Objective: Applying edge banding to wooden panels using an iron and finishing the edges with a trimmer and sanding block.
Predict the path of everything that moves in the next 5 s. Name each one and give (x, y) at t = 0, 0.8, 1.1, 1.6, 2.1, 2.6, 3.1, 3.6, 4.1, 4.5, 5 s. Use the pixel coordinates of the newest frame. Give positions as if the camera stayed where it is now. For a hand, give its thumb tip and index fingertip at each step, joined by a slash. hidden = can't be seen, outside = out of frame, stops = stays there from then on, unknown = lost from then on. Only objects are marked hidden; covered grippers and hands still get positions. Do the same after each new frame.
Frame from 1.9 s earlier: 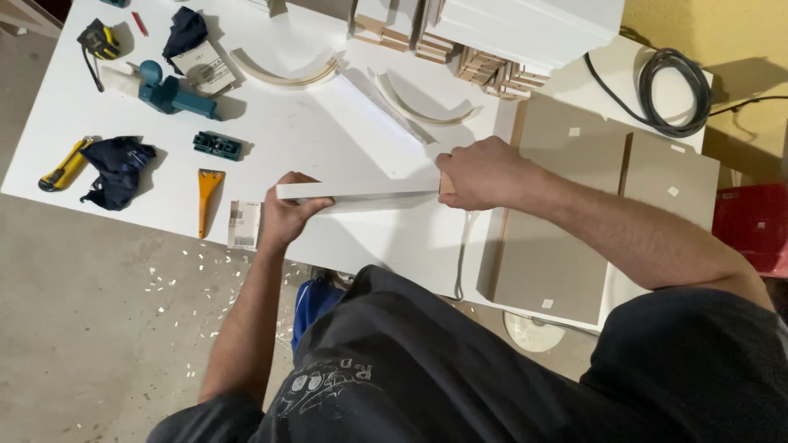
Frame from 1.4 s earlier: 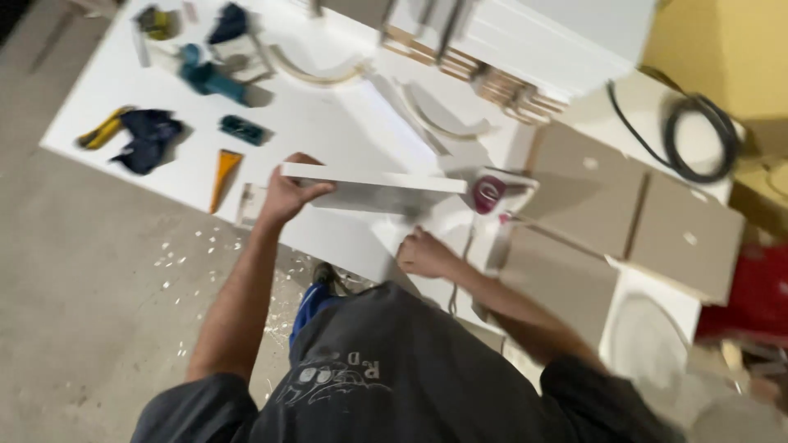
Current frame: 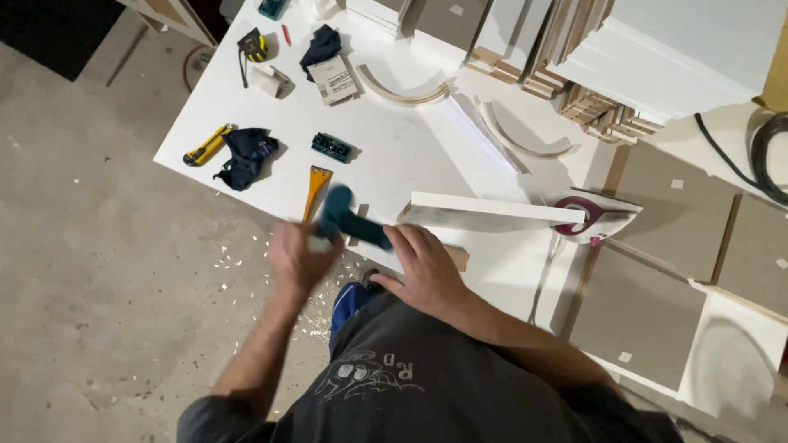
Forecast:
grey panel with white edge and two hinge holes: (490, 215) (504, 216) (504, 213) (510, 216) (506, 211) (470, 217) (476, 217) (481, 218) (487, 218) (481, 215) (441, 203)
large teal end trimmer with knob: (348, 221) (418, 226) (419, 212) (419, 196) (411, 193) (317, 261) (334, 223) (506, 136) (556, 184) (567, 205) (572, 209)
left hand: (337, 237)/(318, 230) (376, 194)/(412, 186) (383, 195)/(411, 184) (373, 193)/(401, 175) (411, 162)/(393, 177) (302, 251)/(318, 246) (326, 233)/(312, 190) (551, 117)/(549, 121) (596, 188)/(570, 177) (587, 220)/(584, 198) (535, 218)/(543, 190)
right hand: (373, 273)/(382, 229) (437, 238)/(441, 221) (434, 226)/(440, 212) (432, 218)/(444, 193) (431, 214)/(435, 186) (436, 195)/(447, 187) (483, 224)/(490, 199) (543, 227)/(559, 208) (536, 221)/(546, 215) stops

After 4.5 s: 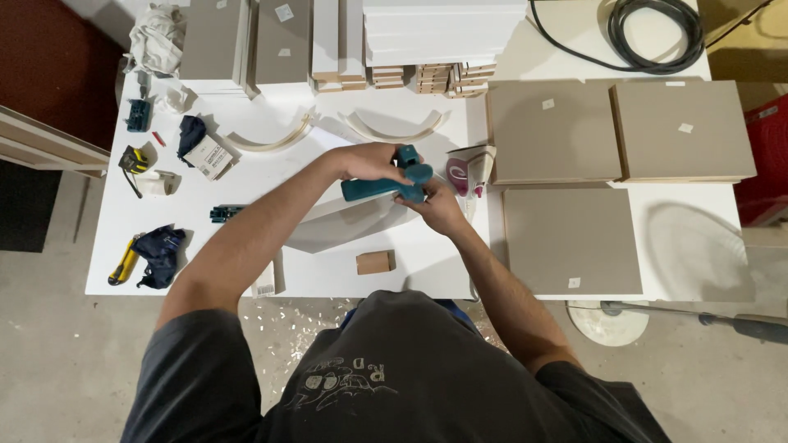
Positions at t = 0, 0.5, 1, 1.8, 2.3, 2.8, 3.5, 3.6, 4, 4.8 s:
grey panel with white edge and two hinge holes: (350, 219) (316, 223) (314, 224) (331, 221) (346, 208) (346, 214) (344, 213) (348, 216) (357, 244) (368, 241)
small wooden sanding block: (374, 262) (374, 262) (374, 262) (374, 262) (374, 262) (374, 262) (438, 204) (437, 206) stops
large teal end trimmer with knob: (392, 180) (403, 182) (404, 180) (543, 256) (504, 297) (483, 230) (475, 231) stops
left hand: (417, 184)/(421, 164) (387, 201)/(380, 175) (391, 201)/(382, 174) (392, 205)/(388, 163) (347, 217)/(349, 189) (302, 228)/(294, 203) (302, 247)/(270, 199) (249, 226)/(277, 223) (300, 253)/(294, 249) (337, 273)/(334, 262)
right hand: (395, 201)/(405, 190) (405, 197)/(412, 190) (414, 205)/(412, 195) (532, 279)/(569, 268) (483, 314)/(527, 311) (465, 248)/(514, 229) (430, 212)/(443, 203) (428, 194)/(421, 195) (423, 229)/(419, 223) (399, 270)/(419, 264)

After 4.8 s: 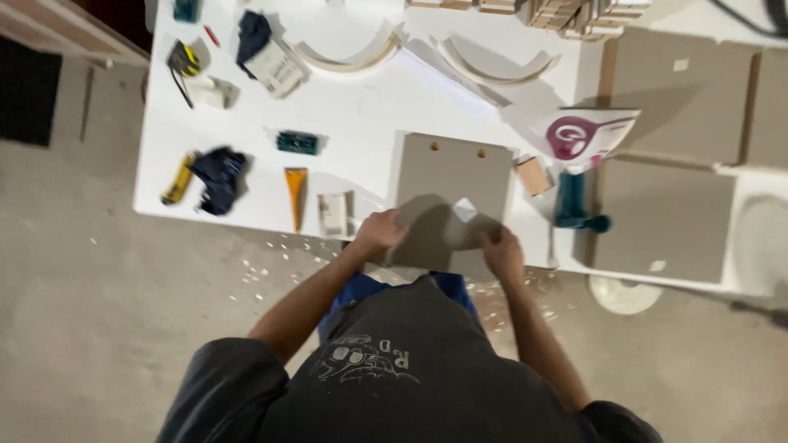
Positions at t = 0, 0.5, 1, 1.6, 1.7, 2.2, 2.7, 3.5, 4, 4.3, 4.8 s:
small wooden sanding block: (533, 176) (533, 176) (533, 176) (533, 176) (533, 176) (533, 176) (533, 176) (533, 176) (533, 176) (460, 184) (323, 200)
small teal edge trimmer: (297, 143) (332, 137) (407, 284) (372, 266) (373, 264) (379, 263) (451, 273) (434, 314) (369, 165) (323, 115) (313, 112)
left hand: (415, 231)/(406, 216) (330, 151)/(331, 138) (412, 276)/(399, 270) (441, 239)/(464, 224) (441, 240)/(463, 225) (439, 242)/(461, 227) (435, 243)/(459, 233) (440, 242)/(459, 233) (371, 178)/(382, 159) (323, 125)/(336, 102) (308, 152)/(313, 135)
right hand: (480, 235)/(497, 230) (420, 259)/(427, 254) (412, 284)/(434, 279) (377, 269)/(391, 273) (379, 267)/(392, 271) (386, 263)/(398, 272) (457, 268)/(465, 280) (437, 313)/(452, 317) (453, 216)/(455, 213) unknown

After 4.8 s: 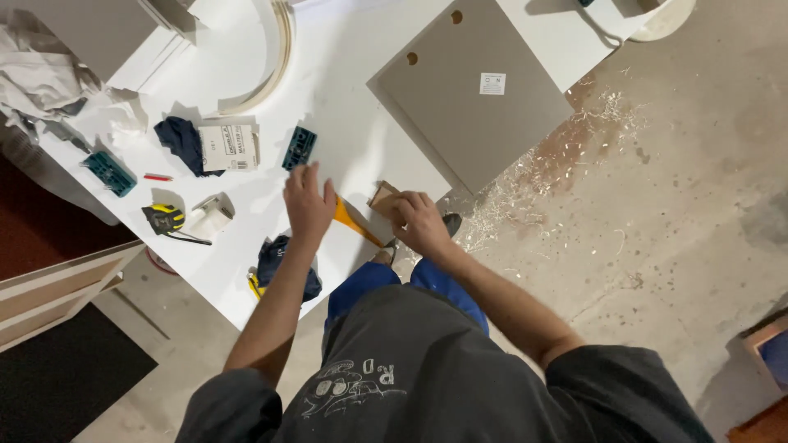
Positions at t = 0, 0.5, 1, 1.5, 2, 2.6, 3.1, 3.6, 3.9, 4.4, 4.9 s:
small wooden sanding block: (388, 202) (381, 194) (462, 201) (518, 198) (493, 172) (520, 152) (554, 110) (567, 102) (501, 157) (394, 190) (400, 196)
orange-yellow scraper: (352, 221) (352, 221) (352, 221) (352, 221) (352, 221) (352, 221) (352, 221) (352, 221) (352, 221) (352, 221) (418, 213)
folded sandpaper piece with printed back: (392, 214) (369, 196) (461, 205) (520, 198) (497, 172) (523, 150) (557, 107) (570, 99) (506, 154) (405, 191) (421, 207)
left hand: (329, 180)/(318, 162) (369, 201)/(362, 184) (463, 212)/(458, 204) (523, 113)/(530, 73) (522, 111)/(532, 75) (520, 113)/(533, 77) (519, 114)/(532, 78) (518, 111)/(529, 77) stops
right hand: (397, 222)/(394, 204) (385, 210)/(388, 198) (449, 215)/(463, 201) (508, 209)/(520, 197) (492, 179)/(504, 166) (512, 162)/(531, 150) (543, 132)/(557, 121) (557, 120)/(556, 116) (515, 162)/(520, 161) (395, 201)/(396, 190) (404, 222)/(405, 219)

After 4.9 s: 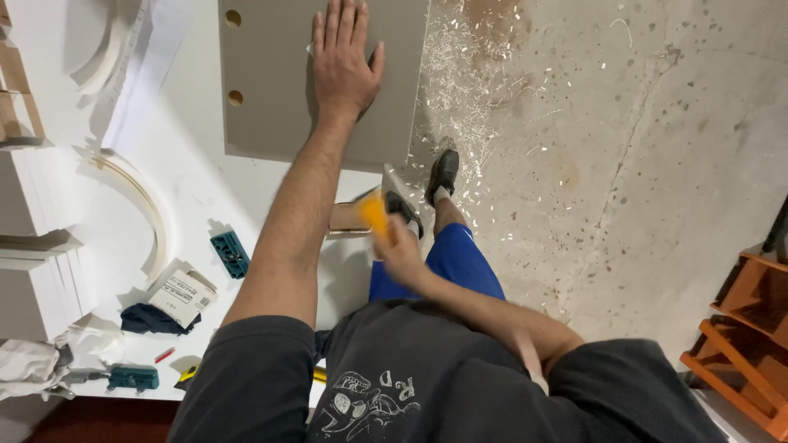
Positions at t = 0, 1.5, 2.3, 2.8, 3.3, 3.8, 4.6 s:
small wooden sanding block: (346, 217) (346, 217) (346, 217) (346, 217) (346, 217) (346, 217) (432, 150)
orange-yellow scraper: (377, 219) (479, 5) (463, 185) (315, 272) (331, 264) stops
folded sandpaper piece with printed back: (350, 230) (350, 230) (350, 230) (350, 230) (350, 230) (350, 230) (433, 156)
left hand: (382, 44)/(362, 0) (377, 51)/(364, 10) (554, 98)/(545, 68) (311, 55)/(289, 28) (318, 59)/(293, 26) (317, 59)/(292, 27) (323, 54)/(292, 22)
right hand: (372, 237)/(372, 233) (478, 8)/(463, 11) (456, 193)/(460, 178) (328, 271)/(325, 265) outside (383, 250)/(370, 227) (447, 155)/(433, 130)

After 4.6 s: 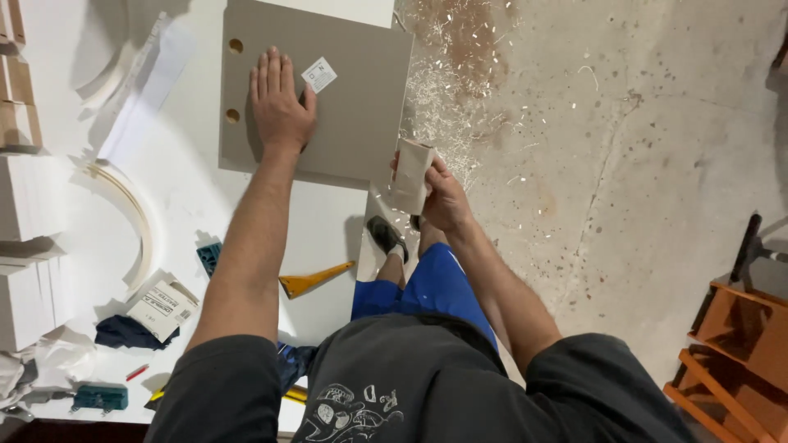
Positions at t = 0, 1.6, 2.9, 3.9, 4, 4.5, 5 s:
small wooden sanding block: (410, 172) (410, 25) (402, 27) (321, 234) stops
folded sandpaper piece with printed back: (411, 177) (406, 28) (399, 28) (347, 238) stops
left hand: (313, 87)/(286, 58) (343, 85)/(311, 48) (338, 90)/(308, 56) (339, 91)/(310, 58) (338, 92)/(311, 58) (334, 91)/(306, 59) (331, 92)/(305, 60)
right hand: (423, 176)/(411, 154) (413, 44)/(405, 44) (411, 46)/(402, 34) (440, 59)/(399, 33) (463, 28)/outside (398, 226)/(399, 229) (387, 137)/(393, 143)

